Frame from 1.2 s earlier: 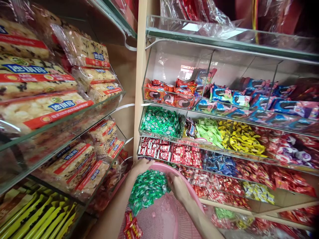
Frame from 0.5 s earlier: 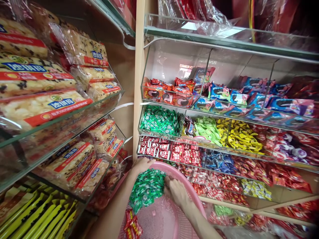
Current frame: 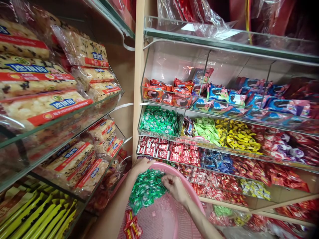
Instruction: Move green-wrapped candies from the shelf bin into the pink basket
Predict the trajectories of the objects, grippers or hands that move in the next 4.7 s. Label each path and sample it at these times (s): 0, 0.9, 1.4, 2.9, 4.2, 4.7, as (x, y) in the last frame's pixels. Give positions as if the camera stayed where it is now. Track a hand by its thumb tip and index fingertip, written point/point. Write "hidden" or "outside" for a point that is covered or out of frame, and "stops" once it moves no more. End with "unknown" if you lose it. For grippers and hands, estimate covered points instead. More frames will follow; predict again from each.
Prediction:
pink plastic basket: (158, 209) (159, 209) (158, 209) (159, 209) (157, 192) (157, 194)
handful of green-wrapped candies: hidden hidden hidden (163, 183) (157, 125) hidden
right hand: (162, 179)/(162, 185) (169, 179)/(171, 183) (171, 180)/(170, 181) (162, 183)/(161, 181) (153, 126)/(156, 129) (157, 124)/(159, 123)

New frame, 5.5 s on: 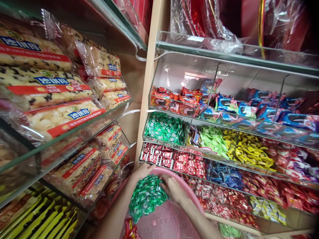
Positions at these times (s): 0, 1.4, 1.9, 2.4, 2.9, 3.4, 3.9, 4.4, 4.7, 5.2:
pink plastic basket: (157, 211) (158, 214) (159, 209) (159, 204) (159, 200) stops
handful of green-wrapped candies: hidden (164, 188) (167, 159) (170, 135) (169, 131) (165, 134) (169, 127) (171, 134) (171, 133) (167, 130)
right hand: (162, 184)/(160, 182) (163, 185)/(162, 191) (161, 172)/(163, 173) (175, 140)/(169, 138) (168, 136)/(166, 133) (164, 137)/(165, 137) (167, 131)/(168, 130) (172, 141)/(170, 139) (173, 141)/(170, 139) (164, 133)/(168, 133)

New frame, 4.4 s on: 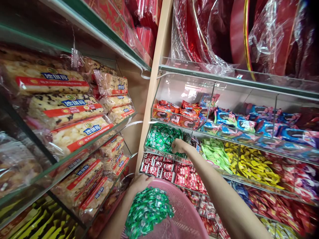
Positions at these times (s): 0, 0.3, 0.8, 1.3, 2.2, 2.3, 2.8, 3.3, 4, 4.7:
pink plastic basket: (158, 218) (157, 218) (158, 217) (158, 218) (159, 221) (159, 220) (158, 219) (159, 220) (158, 236) (157, 236)
right hand: (174, 153)/(171, 151) (174, 152)/(172, 150) (166, 145)/(170, 144) (167, 150)/(170, 151) (168, 149)/(168, 150) (167, 149)/(165, 149) (168, 147)/(164, 144) (166, 147)/(164, 141) (164, 192)/(159, 190) (161, 201)/(159, 197)

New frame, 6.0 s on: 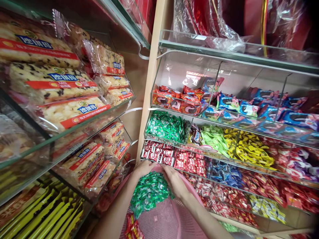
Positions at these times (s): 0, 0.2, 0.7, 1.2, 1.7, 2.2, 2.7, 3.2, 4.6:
pink plastic basket: (159, 210) (159, 210) (159, 210) (158, 207) (159, 199) (159, 195) (156, 187) (155, 187) (157, 199)
handful of green-wrapped candies: (163, 175) (157, 173) (156, 173) (156, 174) (161, 129) (162, 128) (164, 127) (162, 131) hidden
right hand: (164, 173)/(157, 166) (159, 174)/(152, 165) (162, 178)/(153, 167) (157, 177)/(152, 166) (164, 130)/(157, 128) (162, 128)/(159, 128) (164, 127)/(161, 126) (160, 133)/(160, 131) (163, 128)/(160, 128)

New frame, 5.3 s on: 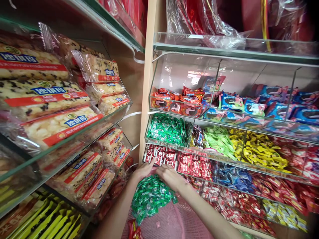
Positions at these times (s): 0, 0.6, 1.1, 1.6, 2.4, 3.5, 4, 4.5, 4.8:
pink plastic basket: (160, 212) (160, 209) (161, 205) (162, 202) (161, 202) hidden hidden hidden (161, 203)
handful of green-wrapped candies: (158, 177) (156, 176) (160, 154) (163, 135) (163, 134) (159, 135) (161, 130) (152, 134) (155, 134)
right hand: (159, 175)/(157, 177) (157, 175)/(156, 178) (154, 169)/(156, 168) (161, 139)/(159, 133) (162, 134)/(163, 134) (155, 136)/(159, 136) (160, 134)/(159, 129) (150, 137)/(155, 137) (154, 138)/(157, 138)

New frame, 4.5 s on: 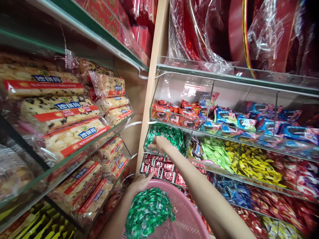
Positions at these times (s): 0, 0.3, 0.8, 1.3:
pink plastic basket: hidden (158, 219) (158, 219) (161, 228)
right hand: (149, 146)/(154, 146) (153, 147)/(157, 147) (161, 146)/(159, 147) (159, 147)/(158, 147)

